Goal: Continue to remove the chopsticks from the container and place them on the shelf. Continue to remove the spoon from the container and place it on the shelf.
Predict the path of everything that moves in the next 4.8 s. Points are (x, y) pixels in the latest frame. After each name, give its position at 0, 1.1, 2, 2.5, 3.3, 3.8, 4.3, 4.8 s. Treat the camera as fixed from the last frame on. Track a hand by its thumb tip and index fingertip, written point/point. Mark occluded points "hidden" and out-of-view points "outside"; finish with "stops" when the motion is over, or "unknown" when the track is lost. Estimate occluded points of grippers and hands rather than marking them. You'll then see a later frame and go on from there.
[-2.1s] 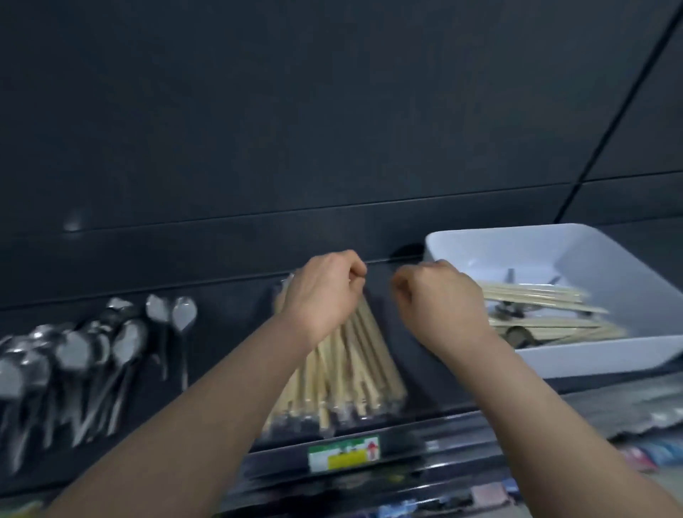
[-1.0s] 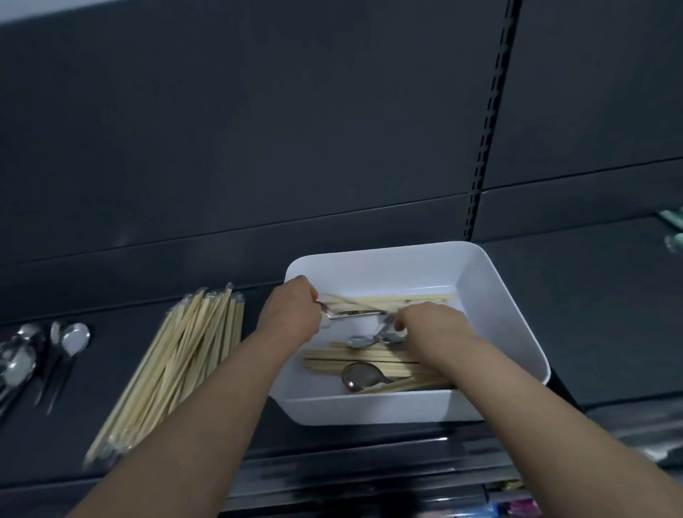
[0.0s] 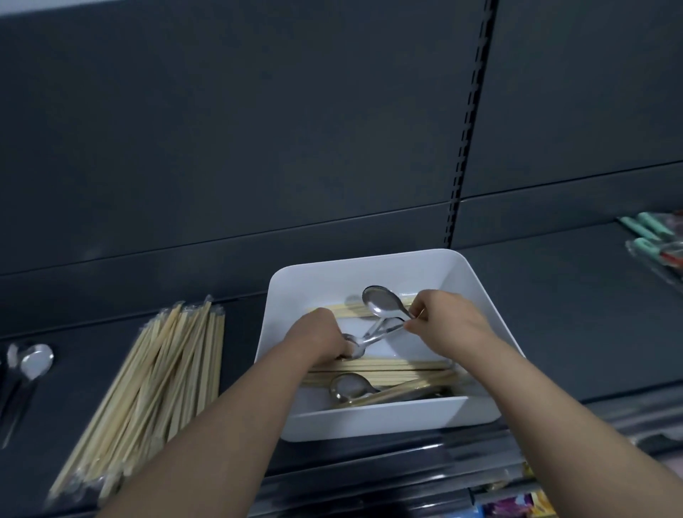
few steel spoons: (368, 339) (327, 297) outside outside hidden hidden hidden hidden
steel spoon: (397, 309) (372, 277) (28, 399) outside hidden hidden hidden hidden
steel spoon: (363, 390) (363, 390) hidden hidden hidden (363, 389) (355, 340) (339, 306)
steel spoon: hidden (388, 343) (388, 343) (388, 343) (388, 343) (388, 343) (386, 334) (341, 278)
left hand: (351, 350)/(337, 350) (280, 284)/(286, 278) outside outside (213, 299)/(223, 300) (343, 379)/(338, 372) (323, 300)/(333, 296) (299, 271)/(301, 279)
right hand: (406, 317)/(412, 315) (383, 282)/(387, 286) (20, 399)/(29, 415) outside/(16, 409) (260, 316)/(265, 322) (423, 332)/(417, 336) (415, 334)/(412, 321) (360, 287)/(364, 296)

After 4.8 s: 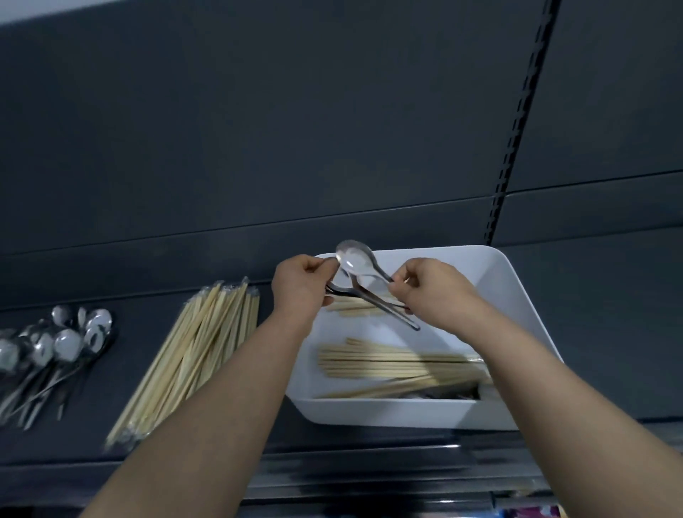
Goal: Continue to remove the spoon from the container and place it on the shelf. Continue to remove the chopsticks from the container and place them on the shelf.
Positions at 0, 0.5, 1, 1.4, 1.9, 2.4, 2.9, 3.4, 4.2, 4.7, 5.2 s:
steel spoon: (368, 297) (201, 327) (29, 378) (29, 365) hidden hidden hidden hidden hidden hidden hidden
steel spoon: (371, 269) (195, 286) (49, 351) (33, 354) (49, 361) hidden hidden hidden hidden hidden hidden
two wrapped chopstick pairs: hidden hidden hidden hidden hidden (403, 361) (385, 270) (313, 239) (169, 358) hidden hidden
few wrapped chopstick pairs: hidden hidden hidden hidden hidden (411, 381) (395, 372) (393, 276) (219, 362) hidden hidden
wrapped chopstick pair: hidden hidden hidden hidden hidden hidden hidden (381, 355) (381, 355) (381, 355) (389, 307)
left hand: (331, 260)/(332, 267) (181, 296)/(178, 300) (45, 336)/(38, 344) (42, 323)/(47, 313) (195, 297)/(201, 296) (384, 360)/(387, 338) (358, 301)/(360, 309) (315, 250)/(321, 259) (184, 319)/(192, 311) (332, 311)/(343, 315) (365, 330)/(363, 331)
right hand: (391, 280)/(394, 289) (217, 294)/(218, 298) (76, 356)/(75, 360) (69, 347)/(81, 344) (228, 319)/(225, 320) (467, 328)/(452, 325) (427, 339)/(414, 329) (412, 283)/(416, 285) (231, 333)/(228, 332) (397, 312)/(389, 306) (471, 304)/(453, 295)

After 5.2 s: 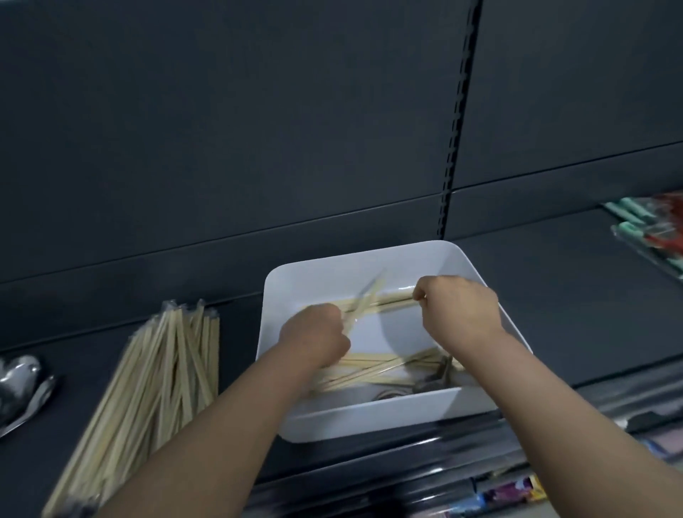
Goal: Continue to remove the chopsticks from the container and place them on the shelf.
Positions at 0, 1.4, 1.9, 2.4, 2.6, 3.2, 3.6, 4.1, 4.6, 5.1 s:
wrapped chopstick pair: (357, 310) (131, 408) hidden hidden hidden hidden hidden hidden hidden hidden
wrapped wooden chopsticks: (384, 368) (169, 400) hidden hidden hidden hidden hidden hidden hidden hidden
two wrapped chopstick pairs: hidden (334, 372) (334, 372) (383, 330) (381, 328) (332, 241) (378, 324) (238, 286) (122, 411) hidden
wrapped chopstick pair: hidden (375, 381) (375, 381) (375, 381) (375, 381) (390, 341) (411, 298) (294, 283) (197, 437) hidden
left hand: (337, 336)/(335, 338) (128, 363)/(135, 364) (310, 316)/(319, 320) (362, 342)/(358, 329) (356, 341)/(352, 335) (329, 272)/(320, 278) (354, 346)/(349, 333) (259, 271)/(246, 289) (155, 381)/(130, 362) (165, 339)/(169, 328)
right hand: (436, 295)/(418, 290) (164, 372)/(175, 374) (360, 307)/(353, 312) (416, 303)/(405, 306) (412, 312)/(403, 312) (400, 343)/(402, 339) (410, 290)/(413, 290) (285, 271)/(291, 273) (177, 374)/(195, 373) (206, 338)/(205, 340)

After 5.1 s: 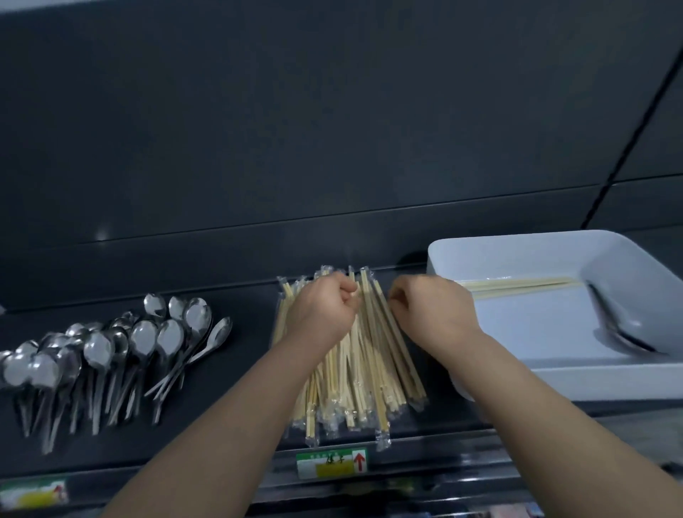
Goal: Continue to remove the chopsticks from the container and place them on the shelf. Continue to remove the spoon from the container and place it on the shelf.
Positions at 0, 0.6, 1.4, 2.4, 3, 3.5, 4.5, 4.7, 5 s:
wrapped chopstick pair: (518, 283) (526, 282) (500, 235) (346, 309) hidden hidden hidden hidden hidden
wrapped wooden chopsticks: (520, 292) (520, 292) (504, 309) (385, 307) hidden hidden hidden hidden hidden
steel spoon: (570, 376) (570, 376) (570, 376) hidden hidden (565, 371) (533, 324) (526, 328) (528, 331)
steel spoon: (614, 320) (614, 320) (614, 320) (614, 320) (614, 320) (598, 316) (568, 308) (558, 296) (589, 258)
left hand: (358, 290)/(355, 282) (490, 287)/(485, 280) (490, 264)/(484, 267) (353, 305)/(343, 300) (367, 284)/(372, 278) (567, 362)/(554, 355) (499, 293)/(498, 287) (496, 291)/(485, 293) (550, 327)/(521, 321)
right hand: (402, 292)/(394, 296) (598, 297)/(577, 293) (539, 294)/(528, 286) (384, 303)/(382, 305) (421, 291)/(404, 289) (621, 288)/(593, 283) (586, 292)/(567, 288) (574, 293)/(563, 286) (593, 265)/(576, 269)

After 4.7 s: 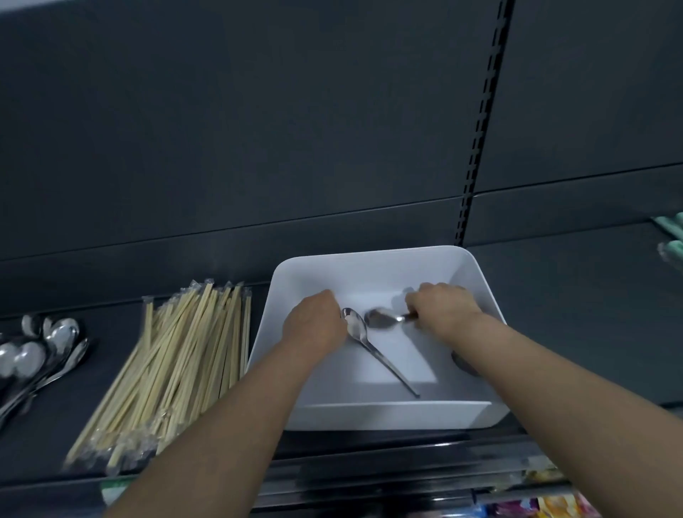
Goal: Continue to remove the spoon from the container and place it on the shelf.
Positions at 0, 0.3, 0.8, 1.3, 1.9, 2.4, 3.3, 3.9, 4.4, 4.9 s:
steel spoon: (374, 348) (373, 352) (313, 290) (71, 355) (30, 400) hidden hidden hidden hidden hidden
steel spoon: (397, 317) (407, 281) (343, 262) (103, 336) (41, 373) stops
steel spoon: (464, 361) (464, 361) (464, 361) (464, 361) (464, 361) (464, 361) (424, 347) (320, 269) (83, 350) (25, 371)
left hand: (338, 312)/(331, 313) (386, 349)/(360, 343) (317, 275)/(317, 285) (49, 370)/(56, 378) outside/(12, 357) (196, 299)/(206, 305) (413, 331)/(416, 331) (310, 282)/(309, 276) (74, 368)/(85, 359) (3, 381)/(7, 373)
right hand: (417, 313)/(414, 304) (419, 287)/(413, 289) (375, 279)/(346, 270) (121, 345)/(111, 345) (40, 367)/(44, 363) (258, 316)/(252, 306) (471, 338)/(447, 305) (339, 278)/(346, 257) (113, 355)/(117, 345) (75, 379)/(81, 374)

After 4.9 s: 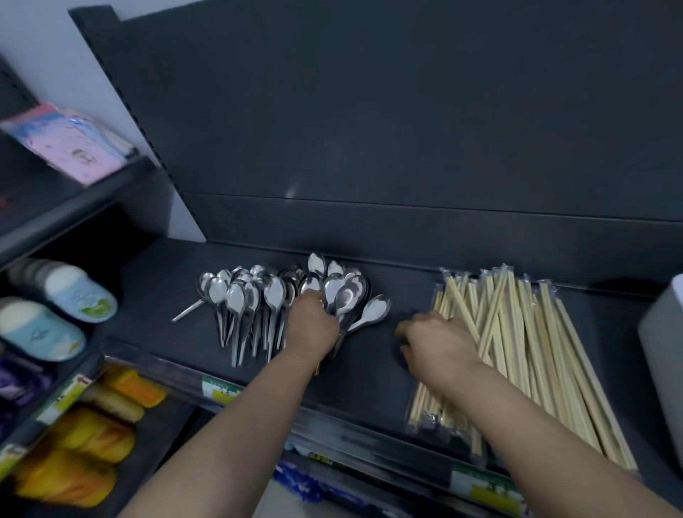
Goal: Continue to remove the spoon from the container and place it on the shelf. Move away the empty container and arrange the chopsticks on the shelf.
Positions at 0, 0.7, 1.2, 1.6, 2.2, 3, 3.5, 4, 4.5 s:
white plastic container: (667, 352) (667, 352) outside outside outside stops
pile of wrapped chopsticks: (512, 358) (512, 358) (512, 358) (512, 358) (512, 358) (519, 368) (625, 387) outside outside
left hand: (330, 315)/(327, 308) (526, 320)/(531, 335) outside outside outside (497, 345)/(464, 313) (623, 366)/(569, 329) outside outside
right hand: (406, 338)/(400, 333) (614, 376)/(594, 354) outside outside outside (544, 384)/(553, 341) (677, 412)/(675, 369) outside outside

